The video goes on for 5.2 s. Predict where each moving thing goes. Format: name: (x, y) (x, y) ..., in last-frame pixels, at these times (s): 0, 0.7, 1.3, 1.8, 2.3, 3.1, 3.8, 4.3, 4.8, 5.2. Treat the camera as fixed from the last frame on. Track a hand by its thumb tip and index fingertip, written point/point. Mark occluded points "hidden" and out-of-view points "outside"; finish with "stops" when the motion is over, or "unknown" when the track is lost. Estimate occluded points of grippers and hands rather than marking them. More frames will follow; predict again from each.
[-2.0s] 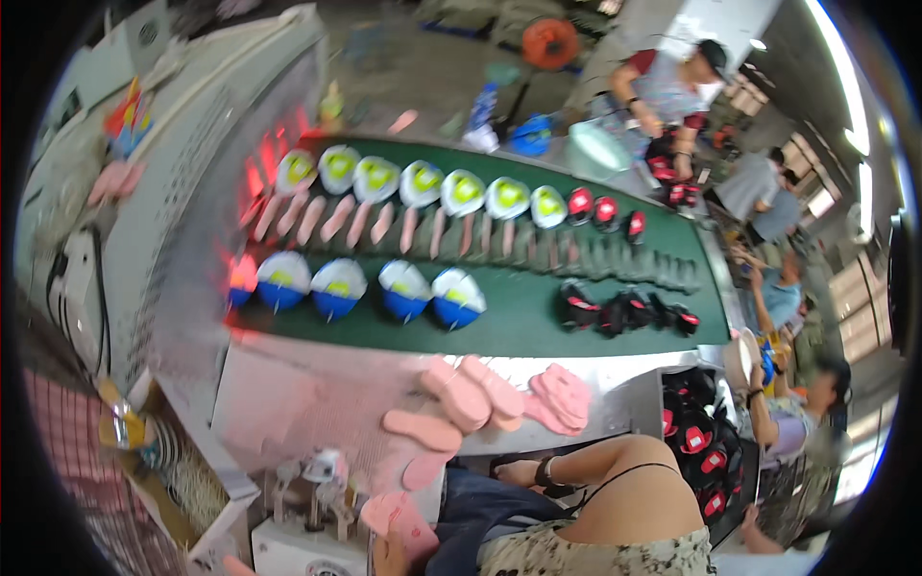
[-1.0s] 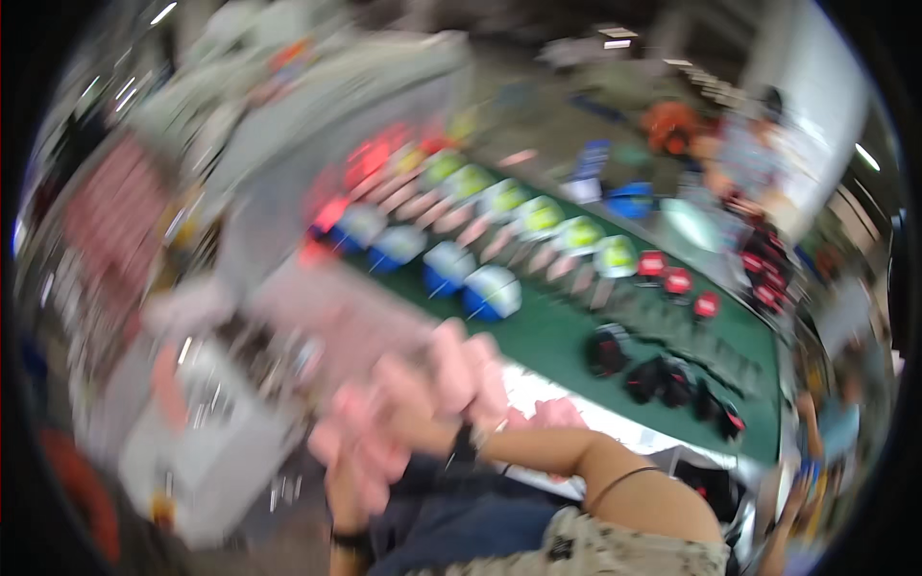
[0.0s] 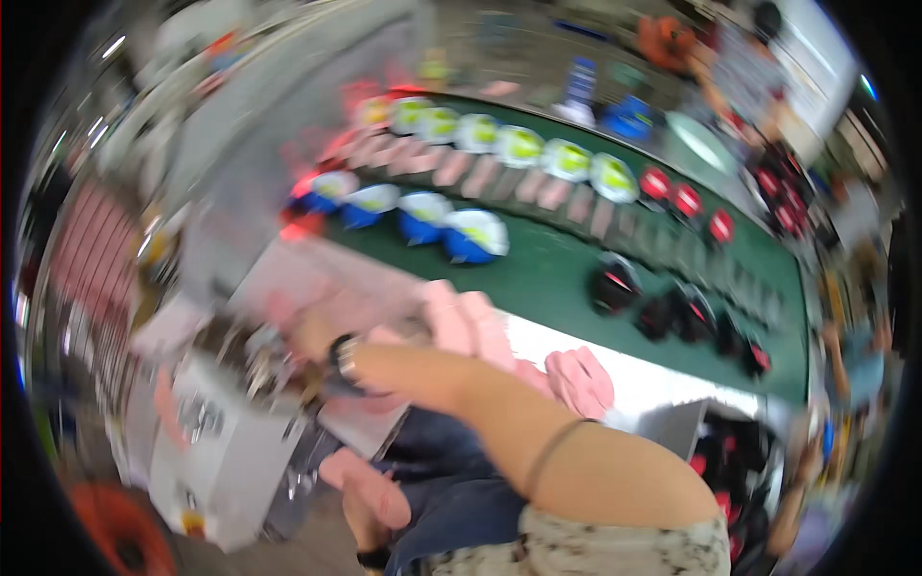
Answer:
small stack of pink insoles: (366, 488) (384, 445) (393, 431) (368, 488) (382, 491) (393, 456) (358, 481) (379, 488) (393, 487) (382, 483)
pink insole: (300, 328) (693, 238) stops
pink insole: hidden hidden hidden (345, 349) (323, 340) (657, 237) (613, 220) stops
pink insole: hidden hidden hidden hidden hidden hidden (336, 409) (309, 393) (315, 364) (366, 231)
left hand: (359, 481)/(371, 464) (373, 436)/(383, 431) (388, 421)/(391, 413) (330, 476)/(365, 456) (359, 485)/(379, 469) (373, 448)/(387, 444) (327, 462)/(360, 446) (350, 471)/(384, 459) (366, 468)/(386, 452) (354, 463)/(383, 454)
right hand: (296, 328)/(299, 327) (669, 252)/(678, 245) (477, 334)/(476, 332) (342, 354)/(341, 328) (330, 312)/(332, 306) (635, 246)/(639, 237) (369, 387)/(367, 370) (329, 346)/(344, 325) (354, 330)/(356, 312) (351, 265)/(360, 257)

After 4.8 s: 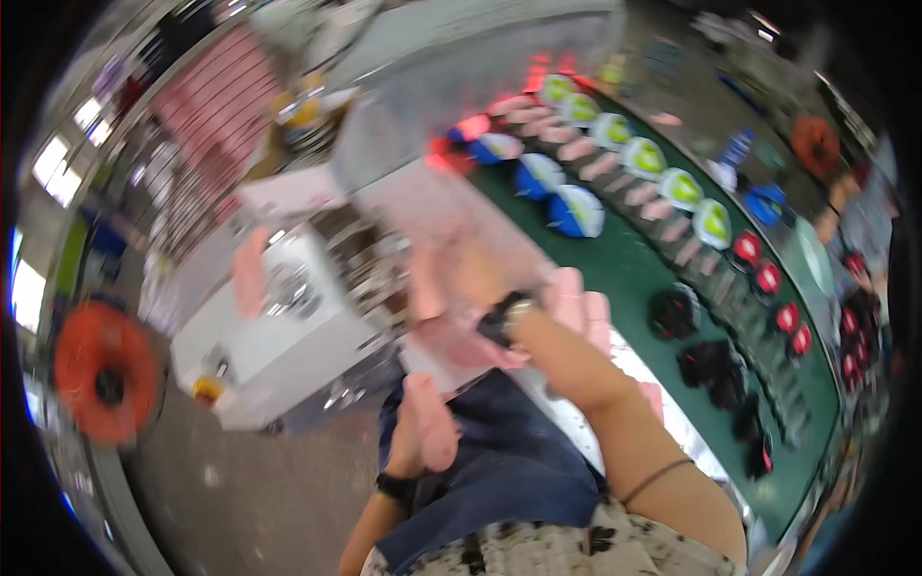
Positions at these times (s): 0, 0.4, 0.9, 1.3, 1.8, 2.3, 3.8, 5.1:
small stack of pink insoles: (431, 422) (421, 415) (439, 401) (454, 398) hidden hidden hidden hidden
pink insole: (426, 278) (478, 182) (751, 319) (743, 300) stops
pink insole: hidden hidden hidden hidden (430, 268) (424, 214) (752, 317) (752, 317)
pink insole: hidden hidden hidden hidden (420, 435) (418, 429) (451, 296) (768, 354)
left hand: (416, 395)/(436, 388) (406, 386)/(432, 389) (437, 384)/(446, 385) (457, 384)/(465, 385) (394, 406)/(432, 409) (384, 397)/(416, 399) (440, 409)/(432, 394) (501, 389)/(503, 379)
right hand: (451, 266)/(458, 252) (465, 209)/(474, 206) (737, 332)/(741, 327) (513, 363)/(512, 359) (435, 267)/(448, 251) (429, 227)/(428, 232) (459, 289)/(465, 281) (762, 370)/(765, 370)

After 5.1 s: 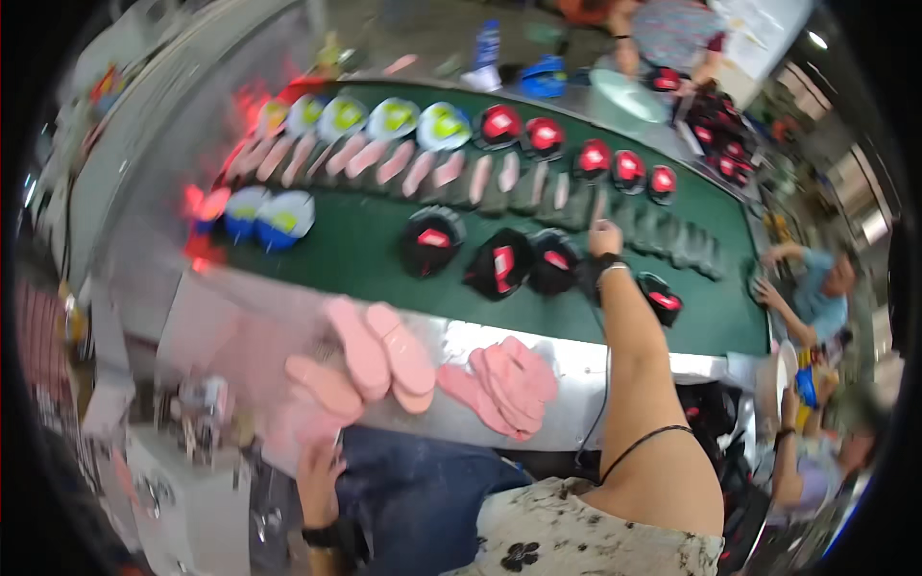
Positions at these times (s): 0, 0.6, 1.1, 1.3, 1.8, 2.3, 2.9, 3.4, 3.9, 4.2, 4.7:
pink insole: (599, 210) (565, 186) stops
thick bundle of pink insoles: (403, 354) (405, 354) (424, 356) (436, 374) (415, 438) (408, 452) (398, 456) (369, 466) (351, 452) (335, 433) (331, 434)
blue shoe upper with white lining: hidden (465, 322) (465, 322) (465, 322) (465, 322) (463, 324) (390, 282) (304, 265) (213, 248) (215, 243) (210, 237)
left hand: (335, 446)/(334, 434) (405, 404)/(410, 396) (424, 398)/(423, 389) (436, 392)/(437, 386) (411, 439)/(418, 415) (401, 459)/(412, 430) (392, 463)/(405, 434) (362, 475)/(373, 448) (352, 460)/(364, 437) (343, 448)/(353, 431) (340, 442)/(352, 419)
right hand: (607, 225)/(611, 222) (419, 349)/(425, 342) (452, 335)/(441, 343) (466, 352)/(449, 360) (478, 344)/(476, 327) (493, 321)/(485, 313) (394, 256)/(396, 249) (317, 254)/(317, 250) (221, 233)/(227, 232) (221, 233)/(226, 229) (240, 276)/(235, 269)

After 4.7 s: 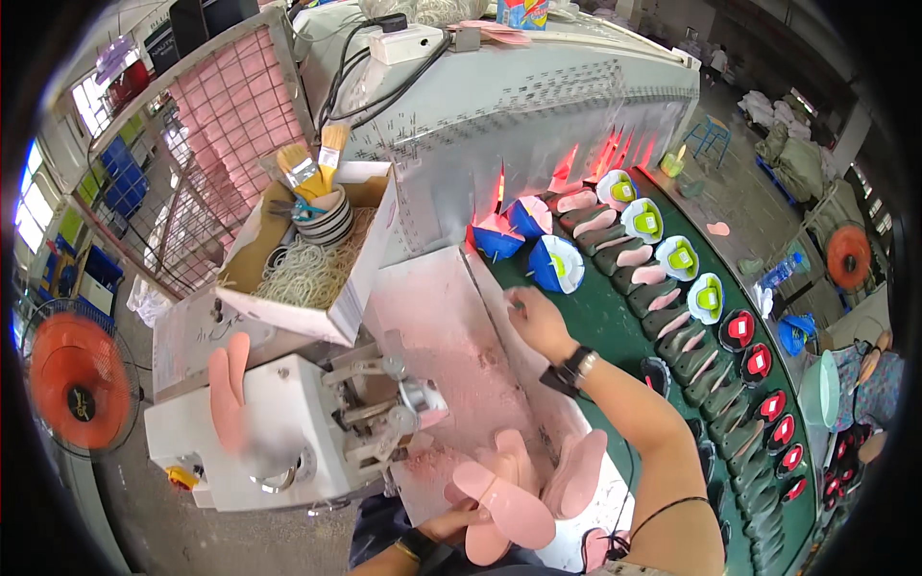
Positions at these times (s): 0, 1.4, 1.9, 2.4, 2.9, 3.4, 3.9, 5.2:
thick bundle of pink insoles: (497, 507) (510, 545) (516, 533) (534, 545) (550, 535) (500, 536) (470, 554) outside
left hand: (491, 513)/(500, 494) (490, 558)/(490, 552) (482, 556)/(478, 554) (436, 494)/(441, 477) (272, 243)/(265, 233) (476, 569)/(474, 526) (473, 550)/(476, 532) outside/(460, 558)
right hand: (515, 310)/(513, 298) (532, 546)/(504, 541) (539, 547)/(514, 536) (561, 565)/(549, 522) (574, 550)/(560, 517) (534, 539)/(502, 520) (506, 556)/(494, 551) outside/(482, 565)

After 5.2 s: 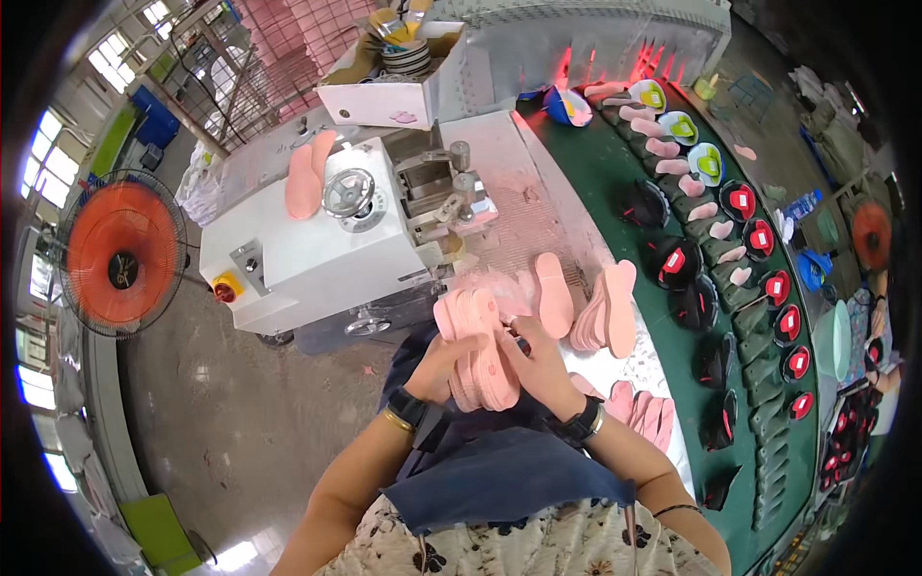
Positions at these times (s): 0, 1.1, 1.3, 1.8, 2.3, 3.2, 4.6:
thick bundle of pink insoles: (477, 348) (430, 383) (444, 374) (477, 370) (479, 358) (451, 397) (481, 382)
pink insole: hidden (488, 172) (557, 152) (767, 326) (765, 313) stops
pink insole: hidden hidden hidden hidden hidden (500, 211) (769, 341)
left hand: (478, 339)/(487, 323) (426, 374)/(438, 373) (437, 353)/(457, 354) (472, 350)/(487, 350) (467, 354)/(471, 347) (448, 388)/(466, 378) (475, 366)/(489, 372)
right hand: (501, 340)/(506, 324) (485, 201)/(488, 204) (534, 182)/(540, 183) (748, 328)/(753, 326) (509, 341)/(502, 346) (511, 224)/(529, 202) (598, 330)/(596, 331)

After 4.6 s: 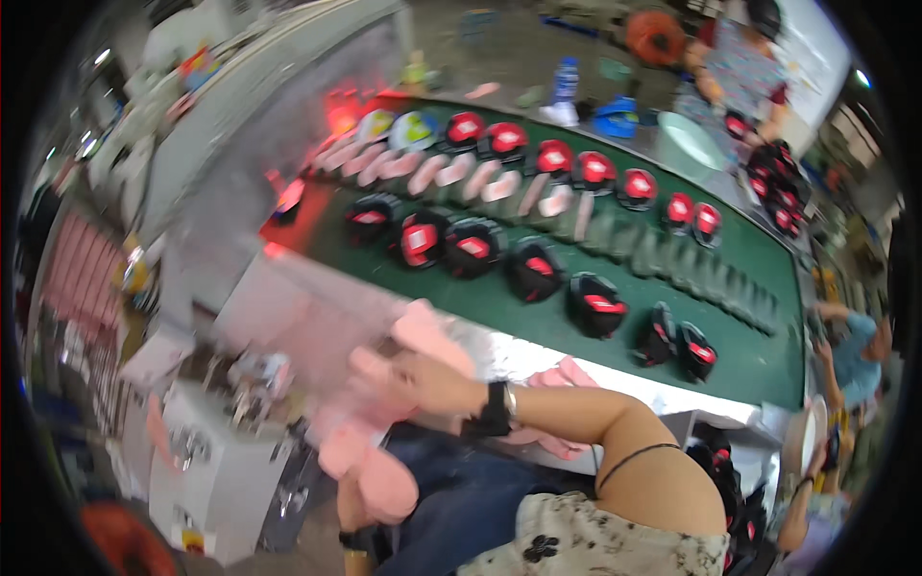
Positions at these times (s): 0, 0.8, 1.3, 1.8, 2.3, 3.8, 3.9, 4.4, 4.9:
thick bundle of pink insoles: (370, 472) (370, 501) (351, 497) (369, 482) (364, 484) (361, 499) (362, 494) (374, 486) (375, 511)
pink insole: hidden (274, 340) (319, 255) (618, 228) (609, 222) stops
pink insole: hidden hidden hidden hidden hidden (457, 231) (567, 237) (623, 246) (623, 246)
left hand: (353, 467)/(371, 460) (356, 500)/(368, 484) (333, 496)/(344, 480) (350, 473)/(362, 461) (363, 482)/(364, 469) (345, 508)/(355, 494) (349, 504)/(355, 488) (354, 484)/(373, 471) (362, 502)/(378, 487)
right hand: (397, 373)/(404, 371) (308, 346)/(310, 327) (324, 281)/(325, 286) (605, 243)/(609, 235) (366, 459)/(362, 451) (453, 255)/(465, 244) (553, 245)/(562, 240) (494, 300)/(490, 292) (340, 402)/(346, 391)

